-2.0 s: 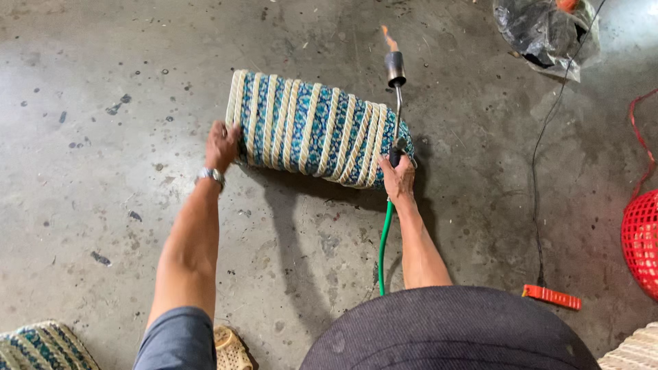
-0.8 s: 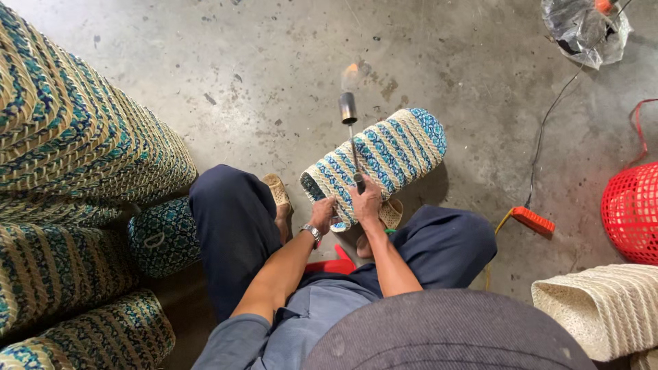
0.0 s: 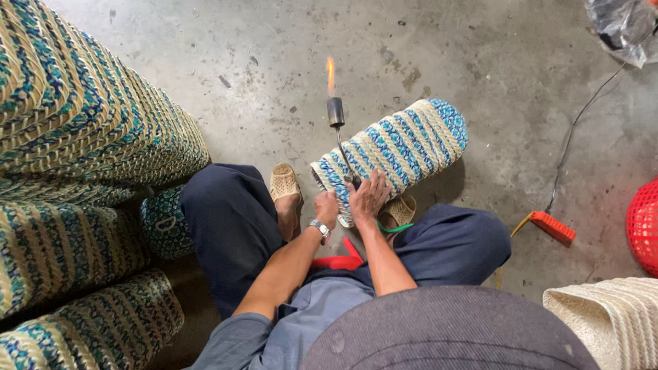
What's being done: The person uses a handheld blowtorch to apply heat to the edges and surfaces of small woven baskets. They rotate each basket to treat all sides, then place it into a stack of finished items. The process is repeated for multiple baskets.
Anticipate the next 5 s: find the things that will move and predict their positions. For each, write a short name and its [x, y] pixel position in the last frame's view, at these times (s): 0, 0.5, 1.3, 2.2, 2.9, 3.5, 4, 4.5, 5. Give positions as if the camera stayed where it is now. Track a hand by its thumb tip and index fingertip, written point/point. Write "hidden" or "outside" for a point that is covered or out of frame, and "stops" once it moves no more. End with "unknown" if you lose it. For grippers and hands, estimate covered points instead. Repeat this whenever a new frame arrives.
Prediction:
gas blowtorch: [341, 149] [369, 148] [362, 161] [389, 170] [372, 176] [394, 161] [390, 159] [375, 161] [383, 161]
nested stack of blue woven baskets: [391, 158] [410, 179] [410, 220] stops
small blue woven basket: hidden [283, 151] [229, 147] [212, 89] [216, 76] [236, 120] [239, 140] [250, 132] [257, 119]
left hand: [333, 186]/[337, 195] [272, 163]/[274, 148] [144, 133]/[161, 149] [143, 119]/[169, 112] [150, 115]/[182, 112] [135, 99]/[157, 128] [171, 115]/[176, 127] [192, 117]/[203, 119] [214, 131]/[228, 126]
right hand: [347, 185]/[364, 181] [376, 193]/[387, 191] [411, 207]/[413, 207] [430, 219]/[436, 226] [411, 223]/[412, 226] [436, 208]/[438, 222] [427, 202]/[427, 203] [421, 206]/[422, 205] [420, 203]/[417, 196]

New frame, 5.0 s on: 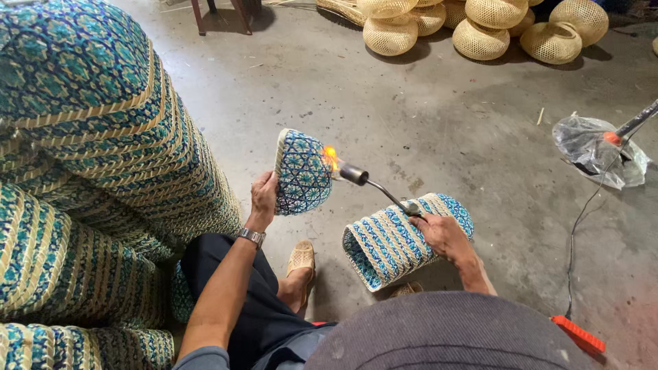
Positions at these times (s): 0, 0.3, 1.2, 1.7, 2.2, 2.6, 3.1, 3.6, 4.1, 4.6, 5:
gas blowtorch: [386, 193] [373, 196] [370, 203] [381, 213] [402, 203] [403, 189] [402, 187] [407, 170] [379, 156] [411, 171] [418, 166]
small blue woven basket: [302, 172] [298, 170] [287, 161] [296, 162] [301, 159] [306, 165] [307, 146] [312, 155] [337, 178] [333, 171] [344, 190]
left hand: [274, 176]/[283, 175] [269, 174]/[277, 172] [262, 175]/[269, 167] [257, 173]/[265, 165] [258, 154]/[269, 151] [295, 180]/[298, 177] [296, 195]/[304, 190] [298, 208]/[300, 205] [321, 219]/[318, 221] [328, 218]/[334, 212] [364, 240]/[368, 226]
right hand: [414, 222]/[413, 223] [410, 224]/[414, 234] [404, 233]/[408, 242] [415, 236]/[417, 247] [436, 227]/[444, 249] [434, 217]/[433, 226] [432, 215]/[433, 218] [433, 198]/[441, 204] [406, 179]/[414, 189] [419, 207]/[423, 225] [393, 208]/[399, 218]

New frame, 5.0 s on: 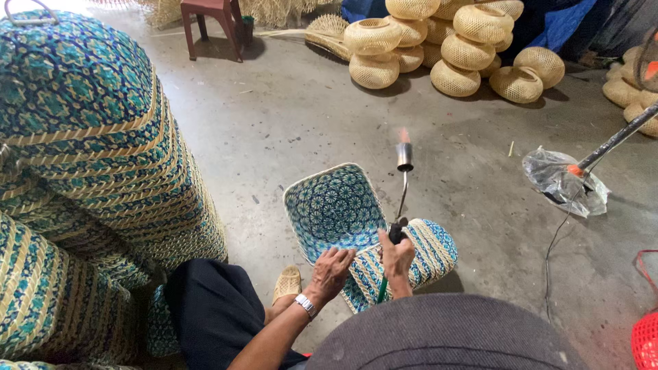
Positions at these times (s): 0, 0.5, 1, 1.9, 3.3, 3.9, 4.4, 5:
gas blowtorch: [404, 192] [394, 194] [368, 218] [352, 210] [348, 243] [360, 219] [360, 258] [377, 229]
small blue woven basket: [334, 213] [362, 274] [336, 244] [319, 226] [304, 200] [307, 204] [291, 194] [296, 195]
left hand: [353, 263]/[357, 248] [318, 245]/[318, 235] [298, 243]/[302, 248] [293, 237]/[290, 230] [287, 232]/[270, 224] [286, 236]/[274, 226] [275, 227]/[270, 223] [268, 216]/[267, 211]
right hand: [380, 231]/[386, 242] [400, 238]/[409, 242] [389, 254]/[393, 254] [366, 240]/[376, 243] [369, 265]/[382, 270] [374, 249]/[386, 253] [381, 277]/[391, 282] [395, 261]/[404, 268]

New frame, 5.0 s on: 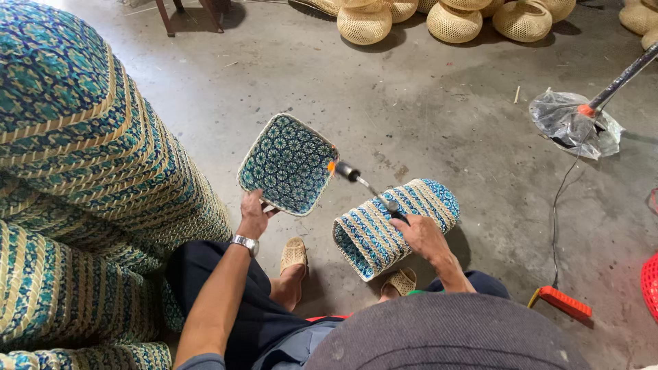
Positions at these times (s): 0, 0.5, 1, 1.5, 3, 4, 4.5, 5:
gas blowtorch: [373, 191] [378, 196] [369, 182] [390, 198] [386, 176] [365, 171] [355, 191] [409, 157]
small blue woven basket: [288, 164] [297, 171] [319, 170] [304, 167] [297, 204] [284, 174] [268, 141] [207, 166]
left hand: [261, 190]/[260, 185] [263, 171]/[264, 170] [285, 176]/[288, 176] [267, 165]/[265, 167] [280, 170]/[281, 165] [248, 180]/[255, 173] [241, 165]/[245, 159] [154, 228]/[153, 211]
right hand: [393, 221]/[404, 227] [396, 220]/[406, 224] [383, 216]/[391, 220] [413, 235]/[412, 243] [406, 215]/[408, 225] [393, 198]/[399, 212] [392, 217]/[394, 227] [421, 196]/[423, 208]

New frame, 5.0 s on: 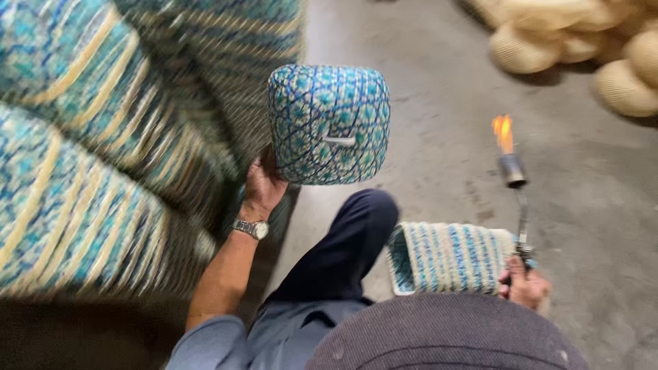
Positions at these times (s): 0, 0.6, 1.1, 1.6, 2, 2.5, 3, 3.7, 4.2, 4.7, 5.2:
gas blowtorch: [523, 214] [502, 206] [492, 207] [483, 197] [516, 214] [533, 231] [472, 229] [469, 227] [471, 207] [449, 214] [468, 232]
nested stack of blue woven baskets: [456, 260] [456, 260] [456, 260] [456, 260] [456, 260] [448, 255] [455, 253] [469, 254] [486, 274] stops
small blue woven basket: [329, 124] [248, 203] [254, 210] [252, 206] [244, 200] stops
small blue woven basket: hidden hidden hidden hidden hidden hidden hidden [410, 231] [411, 212] [397, 234] [406, 232]
small blue woven basket: hidden hidden hidden hidden hidden hidden hidden hidden hidden [389, 274] [402, 283]
left hand: [268, 154]/[274, 139] [247, 230]/[238, 225] [273, 230]/[251, 230] [270, 220]/[236, 211] [296, 182]/[277, 165] [419, 240]/[418, 235] [424, 257]/[422, 257] [420, 249]/[421, 250] [417, 226]/[417, 228] [408, 236]/[406, 242] [399, 227]/[401, 232]
right hand: [514, 257]/[508, 269] [499, 251]/[494, 261] [492, 253]/[492, 268] [485, 242]/[482, 251] [504, 252]/[497, 269] [491, 264]/[496, 264] [448, 259]/[454, 266] [443, 252]/[451, 264] [438, 237]/[450, 246] [422, 241]/[447, 251] [447, 252]/[455, 267]

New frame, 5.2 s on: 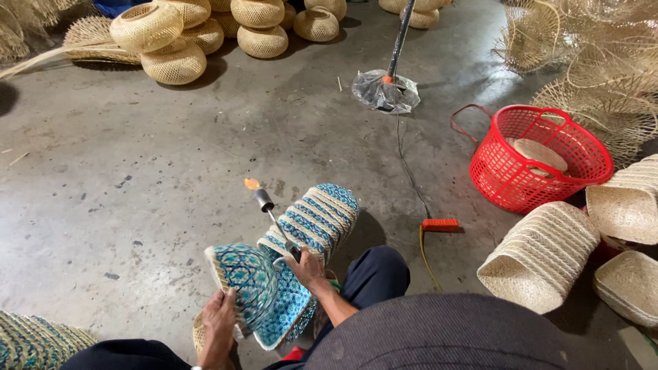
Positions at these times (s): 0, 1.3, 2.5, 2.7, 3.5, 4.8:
gas blowtorch: [280, 228] [267, 232] [265, 241] [262, 244] [254, 228] [257, 214]
small blue woven basket: [243, 285] [112, 264] [101, 242] [86, 238] [130, 260] [156, 256]
left hand: [232, 289]/[239, 290] [10, 301]/[50, 283] [33, 282]/[63, 269] [8, 285]/[34, 269] [41, 262]/[55, 289] [99, 273]/[115, 272]
right hand: [284, 258]/[301, 256] [303, 250]/[321, 255] [303, 257]/[311, 263] [302, 259]/[311, 263] [301, 241]/[316, 249] [293, 230]/[308, 235]

